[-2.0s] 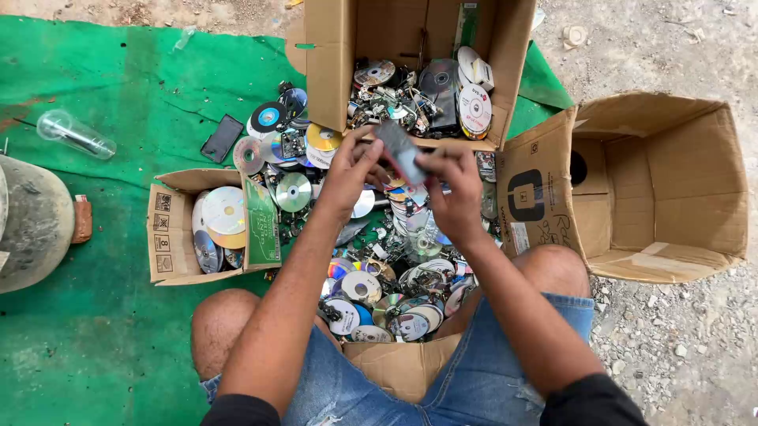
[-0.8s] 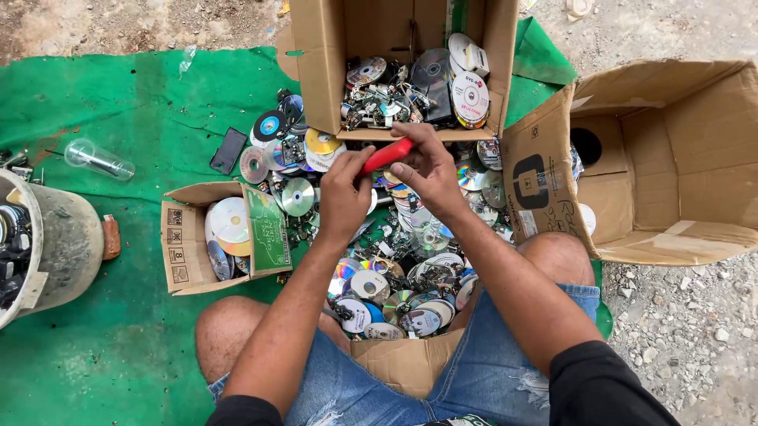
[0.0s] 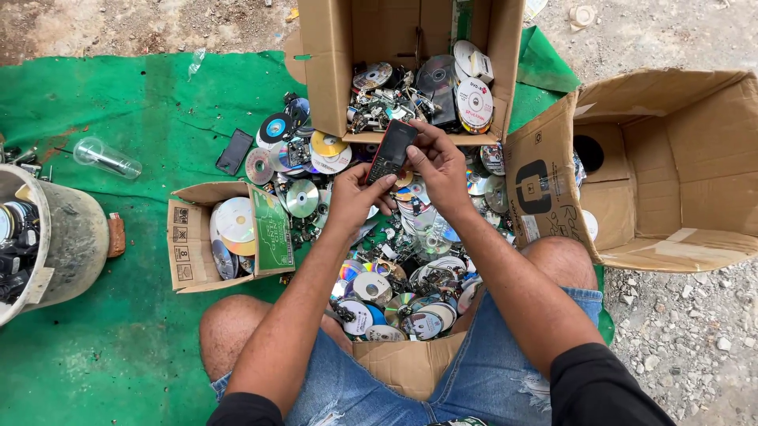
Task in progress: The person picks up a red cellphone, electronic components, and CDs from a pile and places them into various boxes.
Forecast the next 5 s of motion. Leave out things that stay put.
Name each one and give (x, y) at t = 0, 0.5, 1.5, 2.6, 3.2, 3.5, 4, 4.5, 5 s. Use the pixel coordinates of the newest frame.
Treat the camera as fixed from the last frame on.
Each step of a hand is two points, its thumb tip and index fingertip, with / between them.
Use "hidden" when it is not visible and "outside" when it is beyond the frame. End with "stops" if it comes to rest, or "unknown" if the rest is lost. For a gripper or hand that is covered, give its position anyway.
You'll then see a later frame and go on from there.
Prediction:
red and black cellphone: (392, 151) (389, 155) (216, 259) stops
small black electronic component: hidden hidden hidden hidden (386, 205) (391, 178) (386, 194) (398, 182) (536, 125)
left hand: (394, 177)/(392, 173) (366, 189)/(357, 189) (344, 180)/(342, 170) (362, 186)/(354, 175) (351, 177)/(346, 167) (378, 190)/(384, 170) (377, 189)/(376, 177) (377, 187)/(387, 192) (388, 194)/(388, 193)
right hand: (410, 148)/(413, 121) (392, 161)/(393, 145) (237, 254)/(227, 236) (397, 237)/(384, 220) (381, 215)/(383, 207) (404, 188)/(408, 171) (395, 199)/(394, 183) (403, 189)/(412, 171) (556, 125)/(550, 125)

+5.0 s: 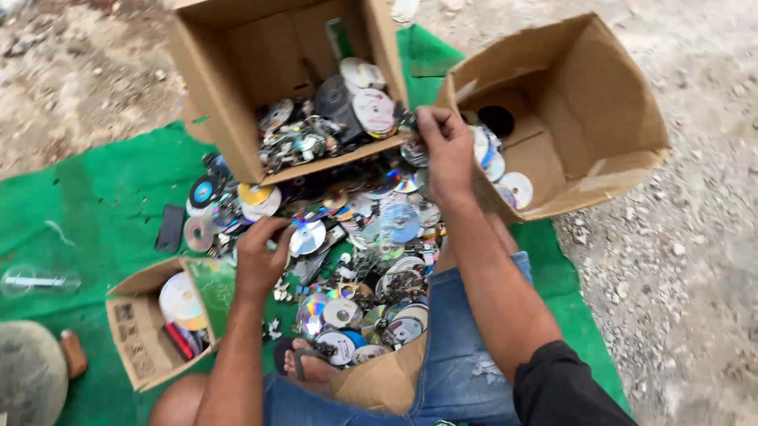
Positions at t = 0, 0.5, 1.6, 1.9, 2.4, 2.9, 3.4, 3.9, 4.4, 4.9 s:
small black electronic component: (406, 118) (490, 143) hidden hidden hidden hidden hidden hidden hidden hidden
white Max-Pro disc: hidden hidden hidden hidden (372, 233) (320, 207) (319, 207) (417, 94) (474, 141) (472, 140)
left hand: (295, 226)/(294, 224) (309, 257)/(309, 255) (316, 234)/(315, 230) (312, 237)/(311, 231) (305, 228)/(304, 224) (298, 224)/(294, 209) (288, 220)/(296, 217) (336, 248)/(335, 237) (345, 267)/(345, 258) (340, 252)/(343, 246)
right hand: (422, 113)/(419, 115) (494, 142)/(492, 141) (394, 232)/(393, 237) (405, 261)/(400, 260) (371, 230)/(375, 231) (350, 198)/(346, 190) (349, 190)/(344, 199) (445, 105)/(447, 94) (495, 147)/(496, 140) (491, 112)/(493, 112)

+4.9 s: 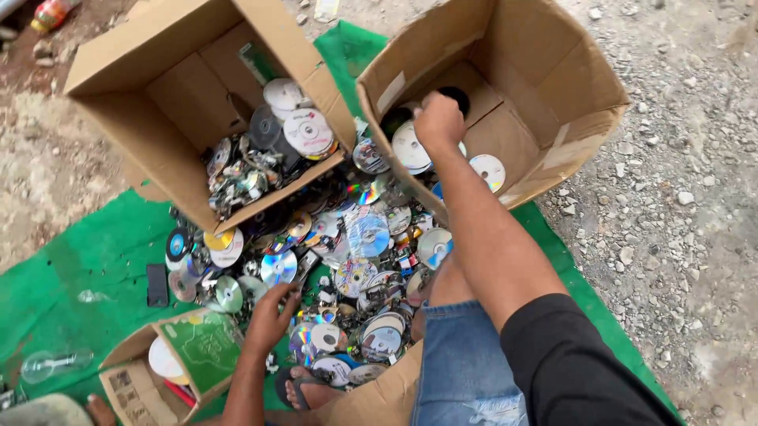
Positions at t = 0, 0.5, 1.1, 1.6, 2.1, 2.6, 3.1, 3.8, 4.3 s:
colorful printed disc: (354, 277) (354, 277) (300, 245) (265, 248) (254, 250) (253, 250) (319, 124) (416, 140) (406, 152)
left hand: (297, 295)/(301, 286) (277, 301)/(278, 287) (249, 284)/(243, 260) (228, 286)/(208, 261) (226, 286)/(196, 265) (226, 286)/(205, 268) (263, 287)/(255, 263) (296, 300)/(298, 286) (288, 288)/(289, 273)
right hand: (421, 113)/(424, 111) (338, 263)/(334, 259) (296, 249)/(289, 229) (249, 264)/(224, 231) (256, 260)/(239, 247) (262, 250)/(257, 227) (344, 125)/(342, 105) (437, 131)/(435, 125) (316, 188)/(310, 188)

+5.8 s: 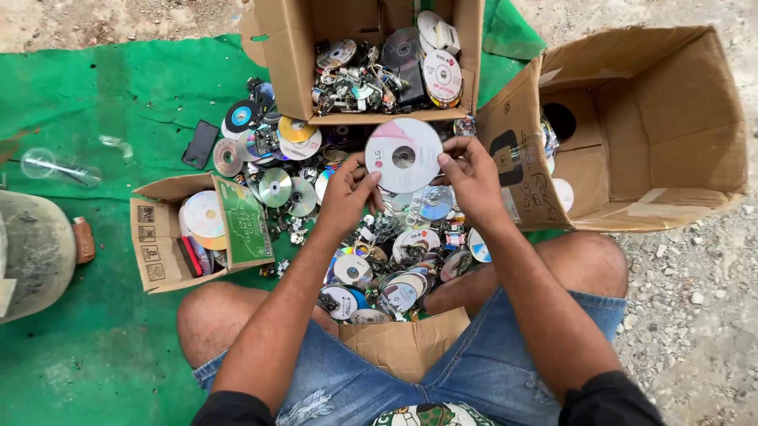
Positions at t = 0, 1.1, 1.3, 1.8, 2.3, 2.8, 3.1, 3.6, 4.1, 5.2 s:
white and pink LG disc: (404, 155) (474, 76) (584, 77) (535, 131) (542, 133) (542, 133) (542, 133) (542, 133) (542, 133) hidden
white CD-R with red logo: (416, 247) (416, 247) (416, 247) (416, 247) (416, 247) (416, 247) (397, 192) (404, 148) (406, 168) (544, 132)
left hand: (376, 175)/(382, 162) (355, 165)/(356, 153) (354, 173)/(355, 165) (362, 192)/(363, 185) (354, 177)/(355, 168) (341, 163)/(343, 156) (348, 163)/(346, 153) (373, 171)/(370, 154) (369, 162)/(375, 166) (379, 201)/(380, 196)
right hand: (446, 157)/(444, 149) (498, 102)/(501, 91) (609, 100)/(619, 85) (556, 142)/(558, 134) (487, 112)/(481, 113) (428, 235)/(426, 232) (407, 187)/(412, 183) (429, 157)/(432, 148) (432, 144)/(430, 156) (571, 143)/(567, 142)

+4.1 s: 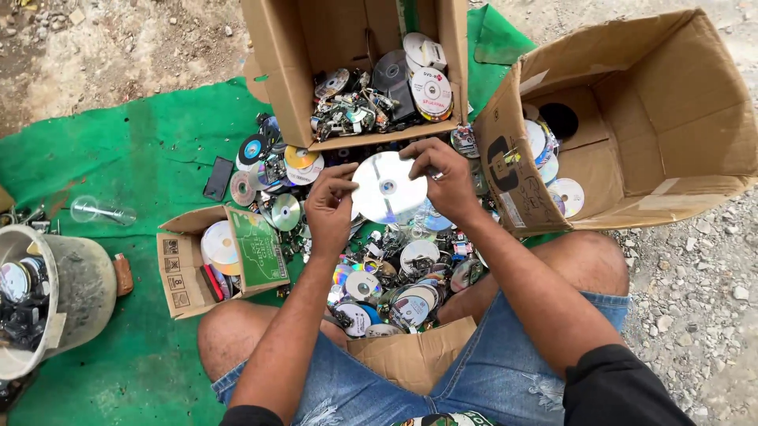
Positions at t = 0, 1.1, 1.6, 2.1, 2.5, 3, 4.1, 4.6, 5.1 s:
white CD-R with red logo: (388, 187) (540, 135) stops
white Max-Pro DVD: (419, 257) (419, 257) (419, 257) (419, 257) (393, 212) (399, 159) (390, 177) (384, 145) (428, 96)
left hand: (354, 184)/(359, 188) (377, 218)/(378, 214) (373, 209)/(374, 205) (360, 192)/(361, 186) (358, 188)/(355, 179) (371, 185)/(369, 167) (354, 175)/(359, 177) (358, 182)/(348, 172) (378, 200)/(369, 195)
right hand: (411, 162)/(409, 174) (570, 143)/(566, 142) (527, 89)/(525, 78) (423, 251)/(419, 245) (406, 210)/(407, 200) (428, 165)/(430, 158) (399, 166)/(400, 163) (408, 164)/(415, 142) (439, 117)/(450, 108)

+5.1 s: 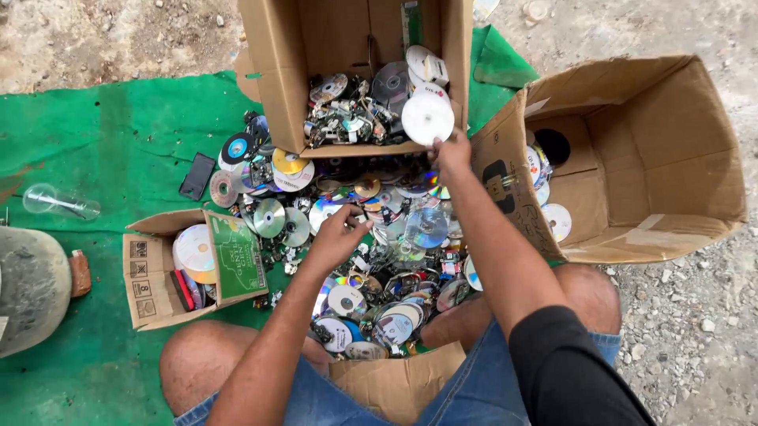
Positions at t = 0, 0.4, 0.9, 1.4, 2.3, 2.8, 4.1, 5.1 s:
U-shaped metal rod: hidden hidden hidden hidden (384, 216) (369, 184) (339, 118) (339, 118)
left hand: (371, 224)/(361, 216) (368, 216)/(362, 208) (360, 218)/(355, 209) (361, 220)/(355, 210) (372, 220)/(378, 212) (357, 205)/(364, 205) (320, 188)/(320, 183) (351, 209)/(356, 201)
right hand: (435, 138)/(446, 130) (413, 218)/(411, 218) (401, 286)/(403, 281) (403, 289)/(405, 285) (405, 201)/(401, 196) (394, 194)/(391, 181) (397, 268)/(396, 269) (407, 196)/(402, 189)

